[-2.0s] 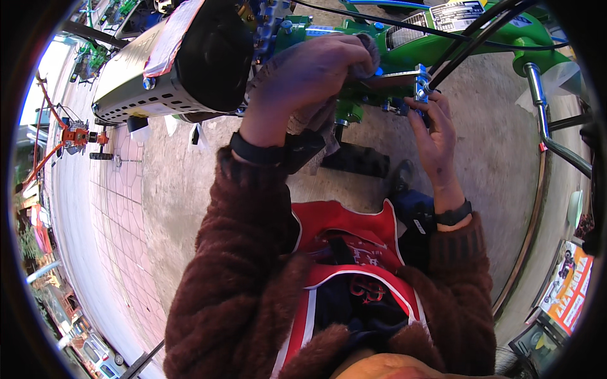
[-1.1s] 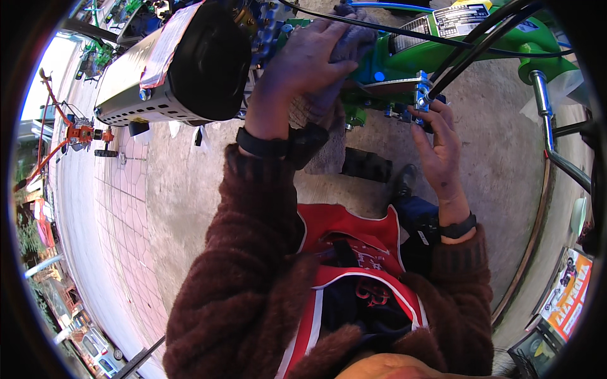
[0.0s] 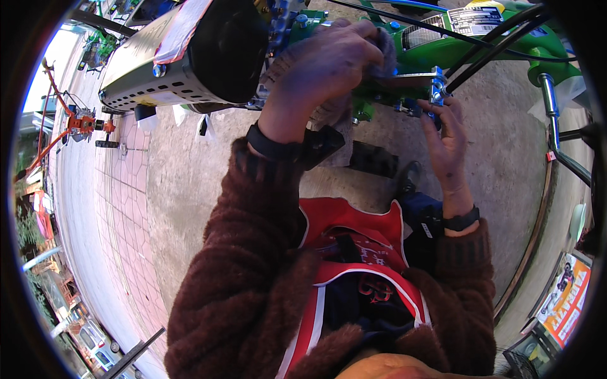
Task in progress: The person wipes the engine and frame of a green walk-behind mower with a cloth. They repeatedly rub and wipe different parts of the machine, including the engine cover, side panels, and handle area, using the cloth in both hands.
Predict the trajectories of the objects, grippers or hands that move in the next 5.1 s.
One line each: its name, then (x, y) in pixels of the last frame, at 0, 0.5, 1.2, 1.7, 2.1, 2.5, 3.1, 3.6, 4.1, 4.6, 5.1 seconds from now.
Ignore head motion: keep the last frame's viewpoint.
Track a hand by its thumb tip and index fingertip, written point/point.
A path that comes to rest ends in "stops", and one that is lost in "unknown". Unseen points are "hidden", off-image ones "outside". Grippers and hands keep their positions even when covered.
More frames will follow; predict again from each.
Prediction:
gray-blue cleaning cloth: (351, 87) (352, 75) (334, 103) (352, 108) (369, 103) (392, 104) (400, 108) (352, 110) (349, 110) (374, 113) (371, 105)
left hand: (356, 59)/(377, 59) (373, 38)/(381, 31) (329, 68)/(338, 60) (354, 114)/(349, 89) (376, 119)/(375, 90) (392, 120)/(395, 88) (396, 117)/(405, 90) (343, 99)/(346, 89) (335, 89)/(342, 81) (373, 98)/(382, 93) (363, 89)/(364, 86)
right hand: (424, 118)/(423, 106) (424, 123)/(424, 107) (435, 143)/(436, 128) (369, 159)/(373, 125) (370, 145)/(375, 113) (384, 146)/(384, 118) (380, 149)/(380, 125) (358, 143)/(358, 113) (365, 144)/(366, 114) (382, 146)/(382, 127) (371, 146)/(370, 129)

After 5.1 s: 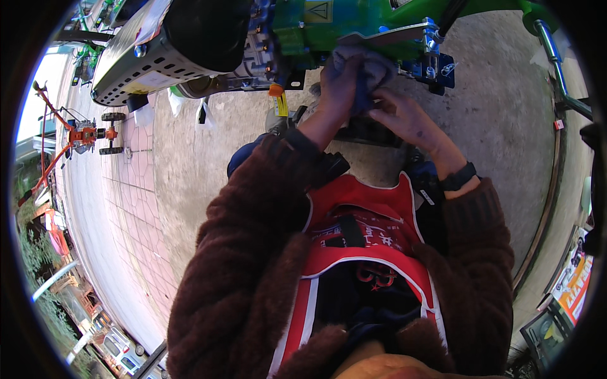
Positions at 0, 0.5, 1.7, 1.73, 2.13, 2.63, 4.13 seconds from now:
gray-blue cleaning cloth: (368, 72) (370, 80) (375, 82) (375, 82) (362, 87) (356, 77) (342, 74)
left hand: (357, 57)/(359, 54) (359, 59)/(362, 58) (364, 57)/(367, 57) (362, 57)/(367, 57) (348, 65)/(365, 69) (330, 58)/(343, 55) (313, 56)/(327, 53)
right hand: (372, 113)/(370, 96) (375, 117)/(375, 97) (381, 110)/(383, 79) (381, 110)/(384, 79) (368, 114)/(371, 87) (369, 112)/(369, 81) (356, 111)/(355, 80)

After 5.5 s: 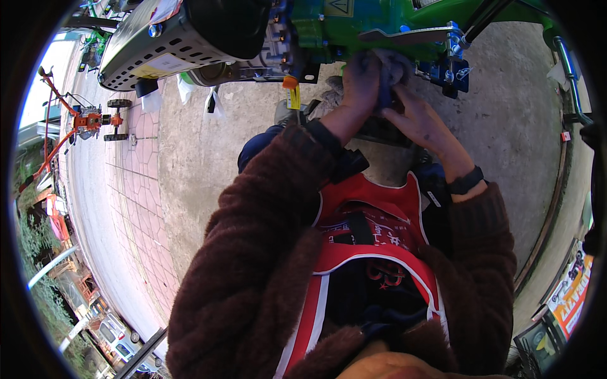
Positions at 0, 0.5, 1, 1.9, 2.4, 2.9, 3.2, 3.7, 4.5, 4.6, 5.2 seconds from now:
gray-blue cleaning cloth: (388, 76) (358, 67) (360, 75) (347, 63) (351, 68) (352, 67) (358, 76) (353, 70) stops
left hand: (376, 55)/(372, 54) (327, 47)/(339, 47) (339, 55)/(351, 52) (317, 39)/(329, 47) (322, 47)/(329, 52) (323, 44)/(332, 50) (337, 61)/(346, 62) (326, 55)/(330, 55) (323, 53)/(333, 58) (323, 52)/(332, 57) (327, 54)/(327, 58)
right hand: (386, 111)/(388, 89) (371, 111)/(371, 81) (374, 115)/(373, 88) (358, 106)/(357, 75) (361, 110)/(360, 80) (361, 110)/(359, 81) (366, 114)/(363, 93) (365, 113)/(362, 88) (365, 119)/(360, 92) stops

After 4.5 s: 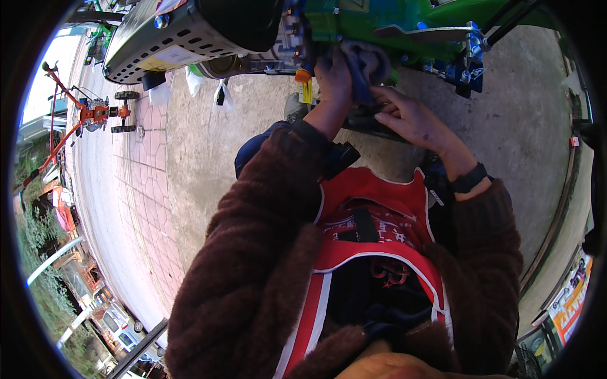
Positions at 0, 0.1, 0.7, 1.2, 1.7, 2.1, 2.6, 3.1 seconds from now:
gray-blue cleaning cloth: (365, 69) (364, 68) (366, 69) (366, 70) (387, 73) (369, 69) stops
left hand: (335, 47)/(346, 52) (336, 46)/(345, 52) (339, 49)/(340, 52) (340, 49)/(347, 53) (367, 59)/(368, 55) (341, 47)/(352, 50) (341, 48)/(350, 52) (347, 49)/(349, 49)
right hand: (378, 115)/(373, 88) (378, 116)/(373, 89) (377, 117)/(373, 91) (376, 116)/(373, 91) (383, 116)/(380, 98) stops

